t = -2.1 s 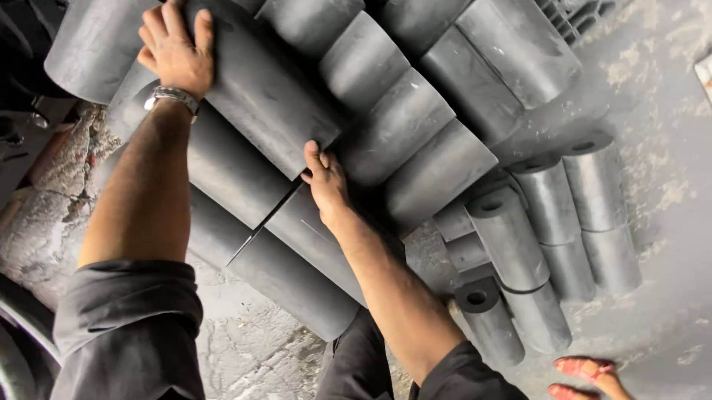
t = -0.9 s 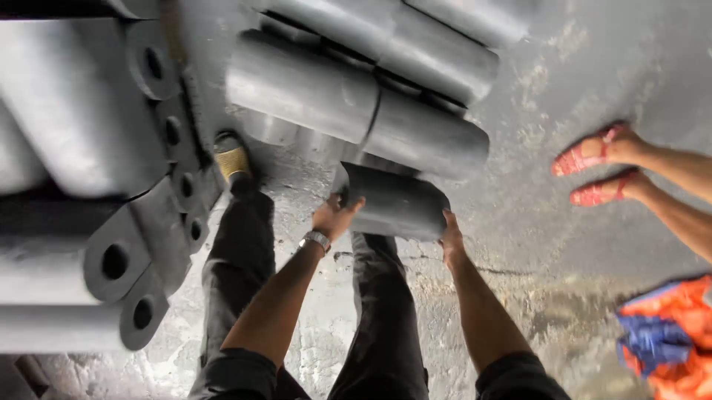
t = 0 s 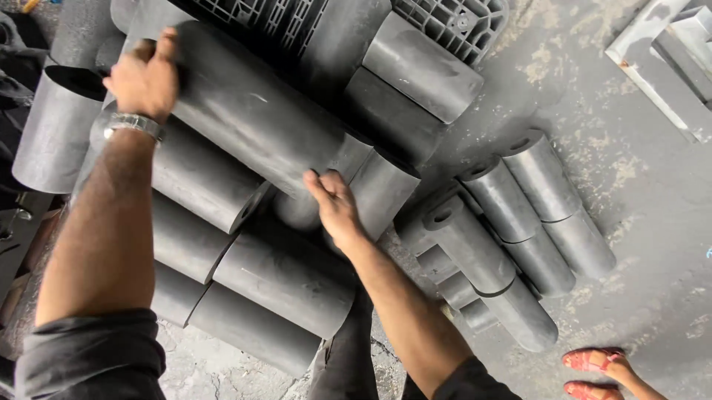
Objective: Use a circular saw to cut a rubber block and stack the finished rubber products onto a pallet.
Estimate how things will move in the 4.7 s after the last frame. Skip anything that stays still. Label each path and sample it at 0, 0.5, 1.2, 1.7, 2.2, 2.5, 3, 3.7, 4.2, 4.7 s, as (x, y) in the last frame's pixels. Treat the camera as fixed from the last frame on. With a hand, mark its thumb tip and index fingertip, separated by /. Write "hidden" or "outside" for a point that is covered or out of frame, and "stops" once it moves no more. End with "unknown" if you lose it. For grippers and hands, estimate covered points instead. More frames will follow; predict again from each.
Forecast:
long grey D-shaped rubber block: (245, 106) (199, 111) stops
grey D-shaped rubber block: (467, 244) (467, 244) (473, 246) (489, 263) (390, 259) (322, 237) (331, 243) stops
grey D-shaped rubber block: (521, 317) (521, 317) (505, 307) (516, 308) (516, 308) (516, 308) (516, 308) (505, 310) (400, 210) (342, 180)
left hand: (172, 33)/(162, 54) (313, 170)/(301, 149) (465, 229)/(443, 206) (493, 286)/(460, 268) (356, 244)/(329, 244) (298, 243)/(287, 246) (479, 297)/(468, 287) (517, 304)/(485, 285) (367, 193)/(345, 189) (451, 290)/(450, 286)
right hand: (309, 179)/(324, 196) (369, 221)/(359, 221) (538, 340)/(532, 356) (494, 302)/(492, 299) (443, 300)/(433, 290) (367, 286)/(369, 280) (477, 329)/(471, 332) (539, 338)/(523, 327) (471, 256)/(459, 243) (435, 242)/(422, 239)

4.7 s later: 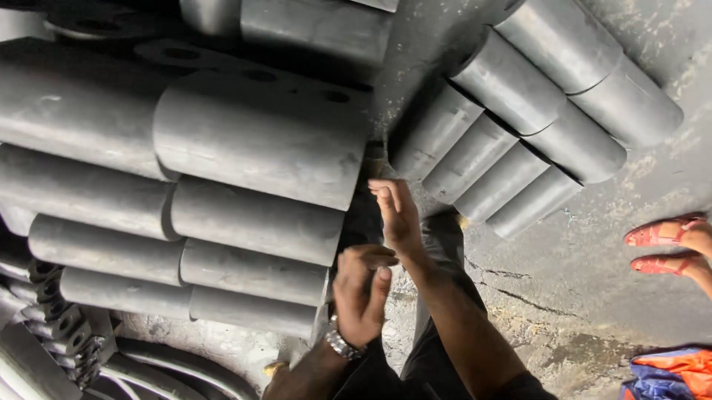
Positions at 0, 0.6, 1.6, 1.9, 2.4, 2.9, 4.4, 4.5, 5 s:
pair of scuffed grey rubber blocks: (452, 144) (451, 143) (447, 159) (450, 178) (540, 108) outside outside stops
grey D-shaped rubber block: (508, 83) (508, 83) (508, 83) (508, 83) hidden hidden (490, 74) (492, 78) (500, 64)
left hand: (381, 262)/(386, 253) (400, 182)/(426, 192) (430, 202)/(420, 193) (411, 215)/(415, 209) (426, 153)/(459, 150) (311, 82)/(346, 58) outside outside outside
right hand: (386, 190)/(379, 186) (486, 108)/(501, 113) (483, 119)/(493, 123) (514, 142)/(518, 146) (687, 38)/(647, 53) outside (465, 82)/(469, 63) (463, 87)/(462, 75) (500, 98)/(490, 63)

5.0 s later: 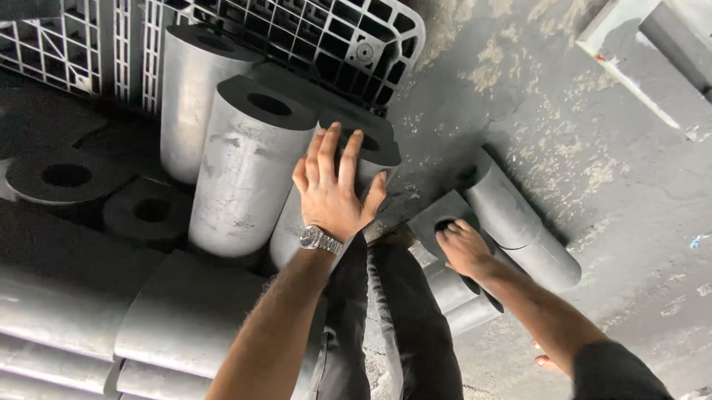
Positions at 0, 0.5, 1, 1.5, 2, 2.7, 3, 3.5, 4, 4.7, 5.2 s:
grey D-shaped rubber block: (451, 233) (491, 148) (355, 26) (343, 43) (332, 44) stops
grey D-shaped rubber block: (497, 200) (497, 200) (497, 200) (497, 200) (497, 200) (498, 200) (515, 216) (586, 20) outside outside outside
left hand: (384, 177)/(356, 131) (377, 178)/(339, 131) (382, 181)/(336, 132) (388, 175)/(347, 127) (383, 177)/(347, 132) (385, 171)/(347, 127) (387, 177)/(347, 128) (388, 181)/(349, 134) (385, 173)/(349, 128) (381, 159)/(349, 120) (389, 161)/(359, 123)
right hand: (447, 262)/(443, 231) (472, 185)/(524, 193) (421, 41)/(446, 58) (419, 63)/(416, 78) (429, 114)/(424, 121) (470, 205)/(471, 201) (518, 250)/(536, 229) (630, 70)/(693, 90) outside outside outside

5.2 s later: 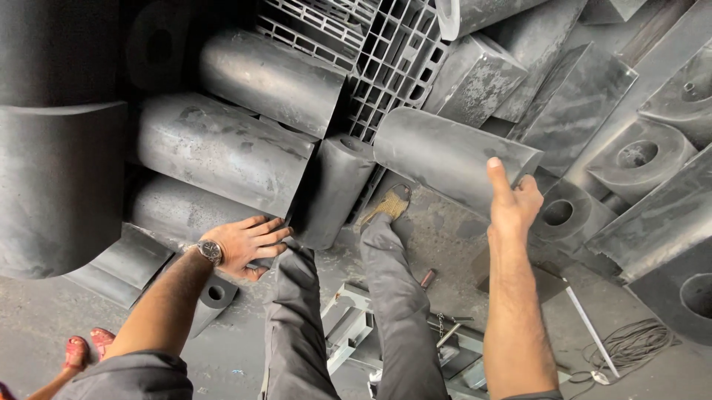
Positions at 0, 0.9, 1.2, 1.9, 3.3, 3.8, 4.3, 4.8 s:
grey D-shaped rubber block: (454, 161) (378, 85) (365, 85) (384, 72) outside (295, 2) (258, 3) (258, 3)
left hand: (263, 268)/(283, 243) (257, 271)/(278, 245) (255, 266)/(278, 240) (260, 266)/(280, 242) (259, 266)/(276, 241) (260, 269)/(276, 242) (262, 262)/(259, 244) (157, 280)/(150, 274)
right hand: (493, 164)/(503, 179) (375, 23)/outside (372, 6)/outside (500, 38)/(500, 18) outside (356, 36)/(365, 36) (338, 112)/(351, 103) (197, 268)/(215, 273)

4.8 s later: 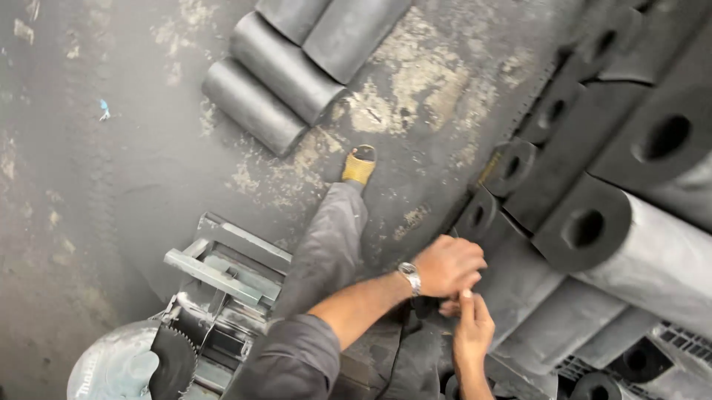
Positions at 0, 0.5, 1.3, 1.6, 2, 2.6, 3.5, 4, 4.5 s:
pair of grey rubber blocks: (270, 89) (275, 91) (299, 124) (337, 176) (434, 358) outside (635, 340) (621, 333) (634, 335)
left hand: (471, 273)/(475, 262) (228, 47)/(223, 52) (262, 80)/(264, 92) (281, 124)/(295, 134) (368, 296)/(376, 285) outside (627, 325)/(637, 299) (620, 321)/(627, 296) (617, 319)/(621, 293)
right hand: (466, 291)/(451, 296) (329, 132)/(314, 147) (337, 145)/(326, 154) (372, 222)/(381, 227) outside outside (702, 360)/(675, 357) outside outside/(711, 353)

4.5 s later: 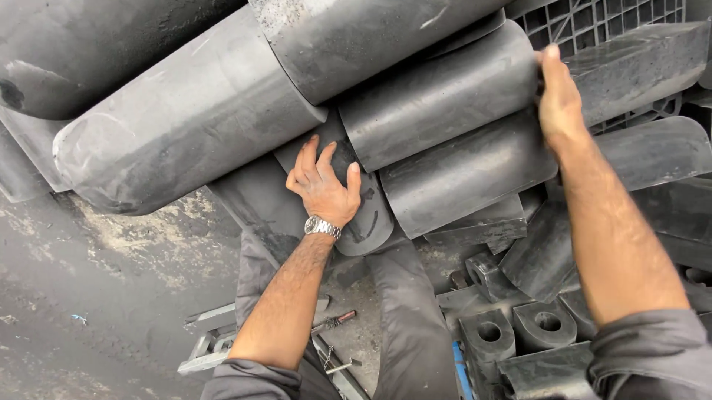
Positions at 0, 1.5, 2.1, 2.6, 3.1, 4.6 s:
pair of grey rubber blocks: (454, 133) (471, 134) stops
pair of grey rubber blocks: (24, 156) (24, 156) (24, 156) (31, 133) (46, 231) (309, 242)
left hand: (355, 166)/(330, 144) (343, 189)/(337, 162) (66, 204)/(112, 191) (65, 187)/(86, 167) (24, 275)/(42, 266) (216, 257)/(264, 268)
right hand: (555, 54)/(540, 69) (434, 192)/(458, 184) outside outside/(28, 87) (60, 178)/(88, 177) (368, 185)/(368, 207)

